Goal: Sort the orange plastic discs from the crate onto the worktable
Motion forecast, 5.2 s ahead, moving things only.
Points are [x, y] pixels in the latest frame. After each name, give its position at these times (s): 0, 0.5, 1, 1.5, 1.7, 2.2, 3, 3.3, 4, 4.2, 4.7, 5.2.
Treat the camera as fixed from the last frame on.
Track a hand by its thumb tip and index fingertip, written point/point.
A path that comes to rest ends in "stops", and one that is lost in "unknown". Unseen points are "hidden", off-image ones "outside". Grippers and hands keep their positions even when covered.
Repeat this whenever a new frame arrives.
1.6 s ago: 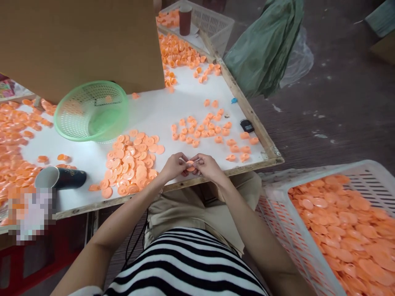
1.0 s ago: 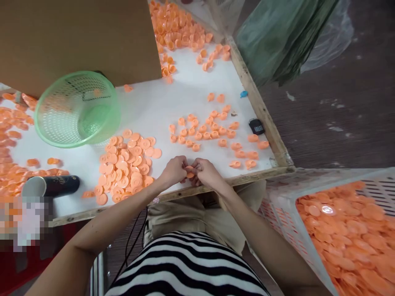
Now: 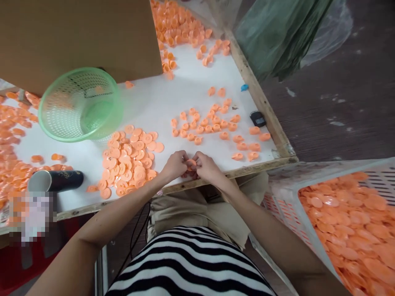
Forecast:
orange plastic disc: [191, 163] [194, 162] [207, 175] [202, 181] [203, 177] hidden hidden hidden hidden hidden hidden hidden
small orange plastic cup: [191, 169] [193, 168] [207, 170] [203, 176] [204, 171] hidden hidden hidden hidden hidden hidden hidden
orange plastic disc: hidden hidden [166, 181] [166, 181] [166, 181] [166, 179] [167, 177] [186, 169] [195, 158] [196, 157] [195, 158] hidden
left hand: [191, 165]/[189, 163] [197, 160]/[190, 162] [205, 176]/[210, 171] [191, 179]/[203, 172] [201, 179]/[205, 172] [181, 169]/[182, 165] [165, 178]/[166, 171] [186, 168]/[185, 165] [197, 160]/[191, 160] [197, 162]/[191, 158] [193, 160]/[192, 160] [160, 172]/[160, 169]
right hand: [191, 169]/[192, 163] [195, 165]/[198, 163] [211, 176]/[210, 161] [210, 179]/[203, 171] [208, 176]/[203, 170] unknown

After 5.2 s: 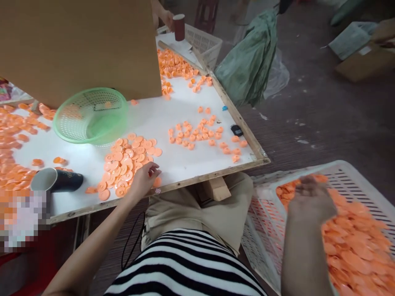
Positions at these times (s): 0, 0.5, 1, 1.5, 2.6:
orange plastic disc: [157, 183] [156, 181] [162, 176] [184, 164] [185, 164]
small orange plastic cup: hidden [196, 164] [184, 169] stops
left hand: [160, 171]/[160, 168] [156, 180]/[157, 178] [164, 176]/[163, 176] [183, 165]/[182, 167] [185, 169]/[182, 166]

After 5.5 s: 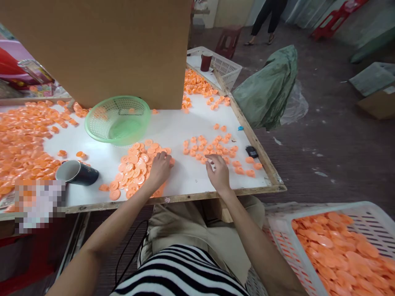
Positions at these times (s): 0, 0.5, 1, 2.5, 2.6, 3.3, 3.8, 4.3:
orange plastic disc: [171, 161] [176, 164] [191, 168] [189, 172] [189, 172] hidden hidden hidden
small orange plastic cup: [204, 160] [204, 160] [204, 160] [190, 174] [190, 174] hidden hidden hidden
orange plastic disc: hidden hidden [170, 164] [170, 164] [170, 164] [170, 164] [169, 163] [186, 170]
small orange plastic cup: hidden hidden hidden [240, 170] [240, 170] [240, 170] [251, 173] [192, 172]
left hand: [172, 164]/[173, 160] [173, 165]/[174, 164] [188, 174]/[192, 170] [195, 177]/[188, 173] [195, 177]/[188, 172] [177, 167]/[176, 163] [168, 166]/[168, 161] [186, 170]/[183, 169]
right hand: [209, 163]/[205, 158] [195, 173]/[192, 172] [193, 167]/[191, 165] [190, 176]/[193, 178] [190, 175]/[194, 177] unknown

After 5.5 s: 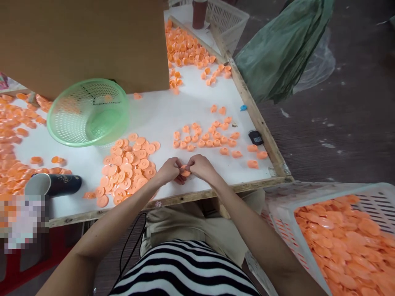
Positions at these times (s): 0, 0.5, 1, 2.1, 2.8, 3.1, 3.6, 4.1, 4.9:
orange plastic disc: [185, 169] [195, 171] hidden hidden hidden hidden hidden hidden hidden
orange plastic disc: hidden hidden hidden [187, 165] [189, 164] [188, 165] [288, 182] hidden hidden
small orange plastic cup: hidden hidden [180, 156] [187, 170] [189, 170] [188, 170] hidden hidden hidden
orange plastic disc: hidden hidden hidden [159, 147] [159, 147] [159, 147] [159, 147] [164, 154] [173, 166]
small orange plastic cup: hidden hidden hidden hidden hidden hidden hidden [187, 159] [176, 172]
left hand: [190, 170]/[183, 168] [189, 168]/[185, 167] [179, 168]/[183, 157] [186, 165]/[184, 168] [191, 168]/[186, 164] [189, 168]/[186, 164] [185, 159]/[187, 153] [173, 158]/[175, 152] [175, 169]/[173, 165]
right hand: [185, 168]/[188, 169] [199, 171]/[200, 173] [348, 232]/[342, 239] [190, 167]/[190, 167] [189, 167]/[190, 167] [189, 167]/[191, 166] [285, 191]/[288, 191] unknown

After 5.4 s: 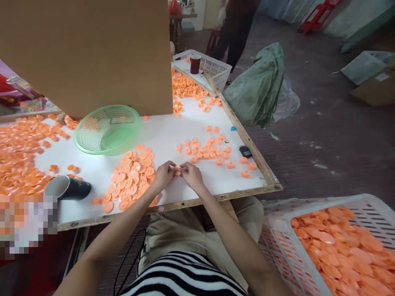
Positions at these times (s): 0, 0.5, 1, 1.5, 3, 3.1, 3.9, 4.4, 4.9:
orange plastic disc: [177, 168] [180, 169] [181, 173] [181, 172] [180, 177] [188, 178] hidden hidden hidden
small orange plastic cup: [178, 173] [180, 175] [182, 179] [181, 177] [180, 183] [188, 184] hidden hidden hidden
small orange plastic cup: hidden hidden hidden hidden hidden hidden [198, 179] [198, 179] [182, 186]
left hand: [176, 169]/[176, 168] [181, 170]/[179, 169] [182, 173]/[181, 172] [181, 171]/[181, 173] [182, 178]/[181, 178] [189, 177]/[186, 173] [166, 179]/[164, 172] [175, 179]/[180, 178] [178, 181]/[179, 180]
right hand: [179, 169]/[180, 169] [181, 171]/[183, 172] [182, 175]/[183, 173] [183, 174]/[183, 174] [182, 179]/[183, 180] [192, 179]/[193, 181] [228, 189]/[225, 186] [190, 178]/[186, 177] [183, 183]/[185, 182]

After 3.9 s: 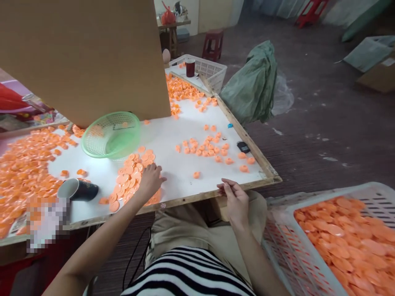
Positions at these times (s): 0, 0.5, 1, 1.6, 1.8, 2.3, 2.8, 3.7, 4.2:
orange plastic disc: hidden hidden [179, 180] [181, 180] [182, 180] [198, 177] hidden hidden hidden
small orange plastic cup: [196, 175] [196, 175] [182, 184] [181, 185] [182, 185] [198, 182] hidden hidden hidden
small orange plastic cup: hidden hidden hidden hidden hidden hidden [185, 149] [186, 184] [186, 184]
left hand: [167, 178]/[164, 172] [174, 177]/[180, 176] [178, 179]/[179, 178] [187, 182]/[180, 181] [186, 182]/[180, 180] [187, 179]/[184, 179] [180, 161]/[183, 153] [168, 184]/[169, 180] [150, 171]/[151, 171]
right hand: [225, 183]/[222, 180] [188, 175]/[185, 175] [183, 180]/[185, 180] [183, 181]/[181, 180] [181, 181]/[181, 180] [202, 176]/[203, 176] unknown

